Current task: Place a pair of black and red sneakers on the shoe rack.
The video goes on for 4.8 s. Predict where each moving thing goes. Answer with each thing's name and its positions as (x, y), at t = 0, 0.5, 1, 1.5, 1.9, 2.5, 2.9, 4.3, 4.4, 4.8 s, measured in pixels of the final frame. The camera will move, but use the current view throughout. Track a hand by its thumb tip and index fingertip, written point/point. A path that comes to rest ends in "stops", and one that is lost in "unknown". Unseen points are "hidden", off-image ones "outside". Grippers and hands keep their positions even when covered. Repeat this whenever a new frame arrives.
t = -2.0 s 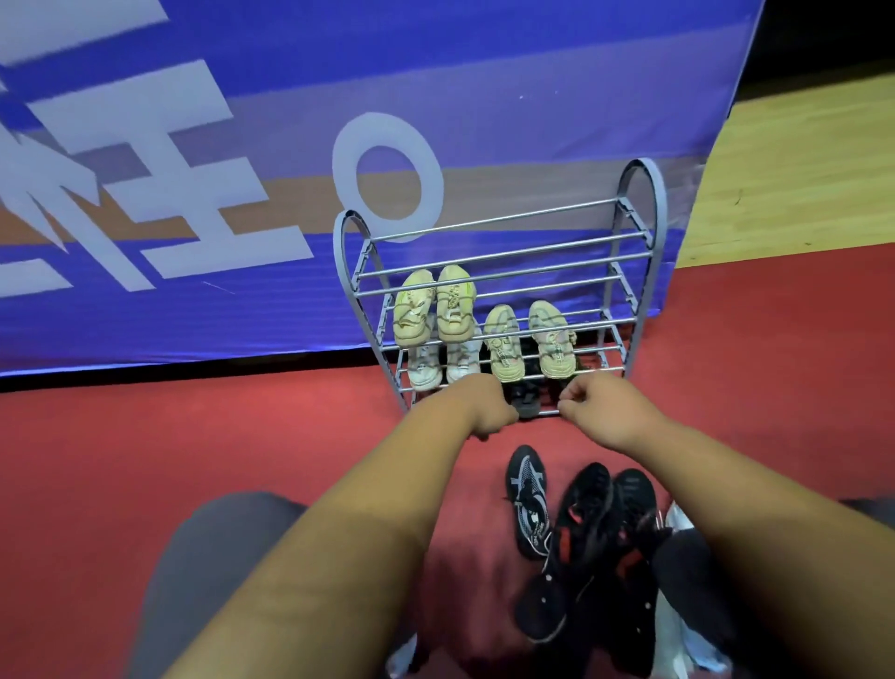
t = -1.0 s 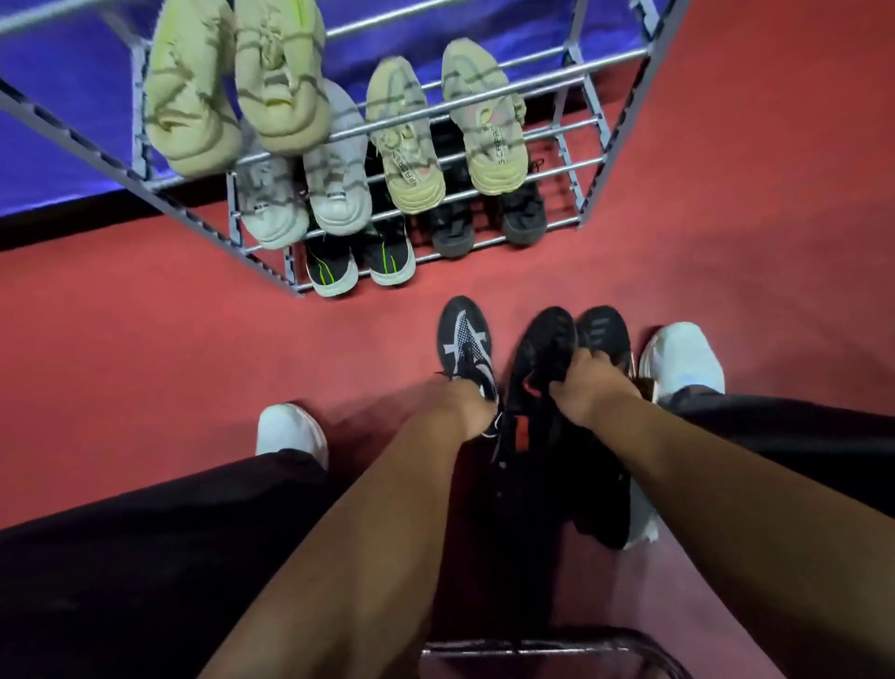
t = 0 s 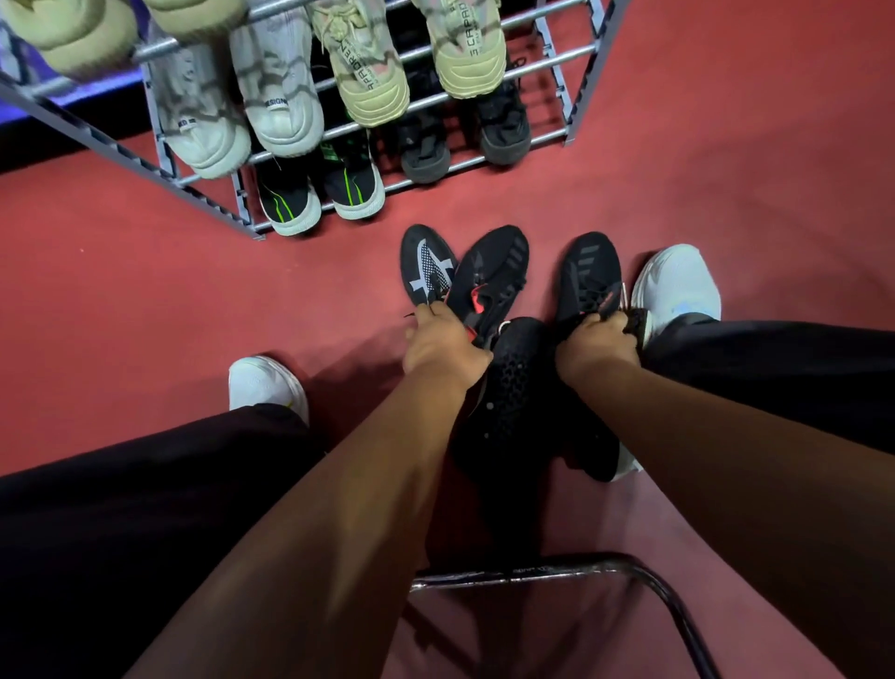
black and red sneaker: (482, 291) (484, 289) (480, 282) (463, 292) (381, 184) outside outside outside outside outside
black and red sneaker: (589, 291) (586, 289) (579, 287) (563, 293) (608, 146) outside outside outside outside outside
left hand: (491, 348)/(440, 316) (493, 357)/(437, 324) (498, 345)/(447, 331) (490, 370)/(459, 357) (385, 289)/(298, 303) outside outside outside outside (404, 238)/(384, 263)
right hand: (576, 331)/(595, 325) (542, 332)/(573, 325) (522, 331)/(583, 311) (522, 345)/(592, 300) (596, 236)/(677, 182) outside outside outside outside (496, 179)/(537, 196)

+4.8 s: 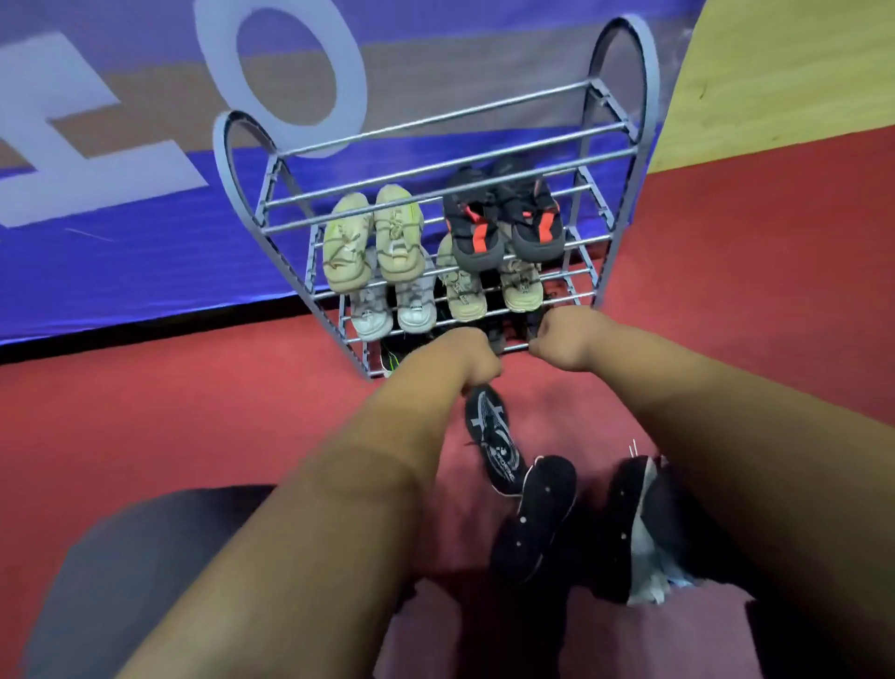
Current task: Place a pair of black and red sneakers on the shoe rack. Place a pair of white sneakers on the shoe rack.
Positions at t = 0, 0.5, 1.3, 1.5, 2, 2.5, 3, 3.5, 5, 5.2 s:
white sneaker with black sole: (536, 515) (536, 515) (537, 486) (517, 440) (468, 439) (468, 437) (468, 438) (468, 437) (474, 427) (474, 405)
white sneaker with black sole: (631, 529) (631, 529) (631, 529) (631, 529) (631, 529) (631, 529) (631, 529) (618, 517) (558, 413) (550, 395)
black sneaker with white pattern: hidden hidden (549, 562) (549, 562) (549, 562) (538, 562) (543, 437) (531, 440) stops
left hand: (490, 369)/(478, 380) (536, 544)/(518, 516) (523, 520)/(532, 502) (502, 470)/(511, 461) (489, 478)/(460, 478) (486, 488)/(459, 476) (487, 490)/(453, 477) (493, 482)/(454, 473) (494, 467)/(458, 454) (496, 448)/(462, 438)
right hand: (534, 347)/(554, 356) (581, 492)/(593, 499) (577, 504)/(585, 506) (566, 490)/(573, 492) (550, 489)/(557, 492) (546, 510)/(560, 511) (564, 405)/(565, 407) (609, 470)/(635, 465) (554, 449)/(588, 436) (553, 435)/(583, 418)

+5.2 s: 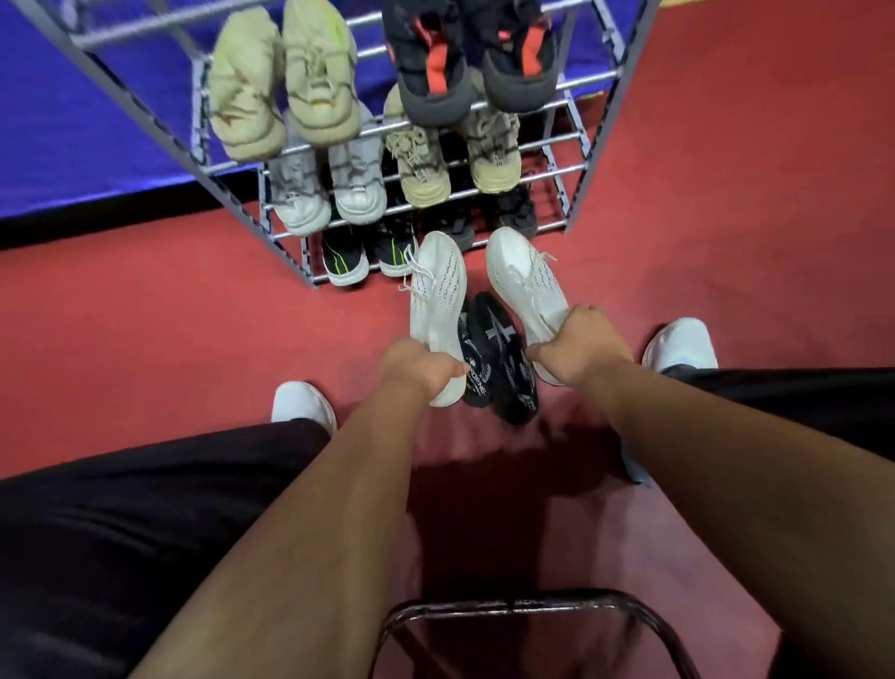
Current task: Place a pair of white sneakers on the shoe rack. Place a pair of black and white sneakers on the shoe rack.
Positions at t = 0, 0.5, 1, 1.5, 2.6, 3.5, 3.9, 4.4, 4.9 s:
white sneaker with black sole: (439, 316) (350, 194) outside outside outside stops
white sneaker with black sole: (530, 301) (501, 156) outside outside outside outside stops
black sneaker with white pattern: (474, 357) (474, 357) (474, 357) (474, 357) (474, 357) (474, 357) (474, 357) (457, 341) (451, 341)
black sneaker with white pattern: (505, 357) (505, 357) (505, 357) (505, 357) (505, 357) (505, 357) (505, 357) (503, 348) (523, 329)
left hand: (466, 366)/(426, 356) (420, 316)/(347, 294) outside outside (198, 13)/outside (425, 316)/(414, 327) (476, 375)/(466, 382) (462, 371)/(455, 385) (436, 355)/(417, 365)
right hand: (532, 348)/(566, 327) (511, 270)/(561, 231) outside outside outside (510, 263)/(509, 273) (497, 390)/(531, 366) (493, 379)/(519, 365) (514, 364)/(556, 341)

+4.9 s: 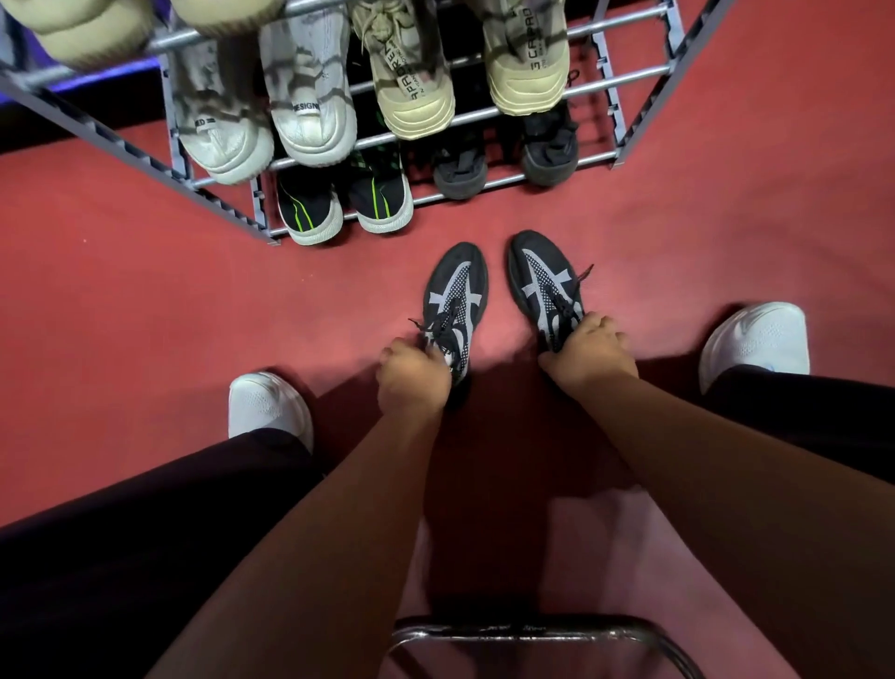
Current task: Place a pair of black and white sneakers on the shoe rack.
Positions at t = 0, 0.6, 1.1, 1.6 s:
black sneaker with white pattern: (453, 316) (448, 315) (425, 311) hidden
black sneaker with white pattern: (547, 298) (550, 304) (640, 311) hidden
left hand: (434, 343)/(409, 352) (470, 378)/(430, 351) (473, 476)/(423, 428) unknown
right hand: (536, 357)/(594, 324) (547, 365)/(590, 330) (691, 468)/(699, 422) unknown

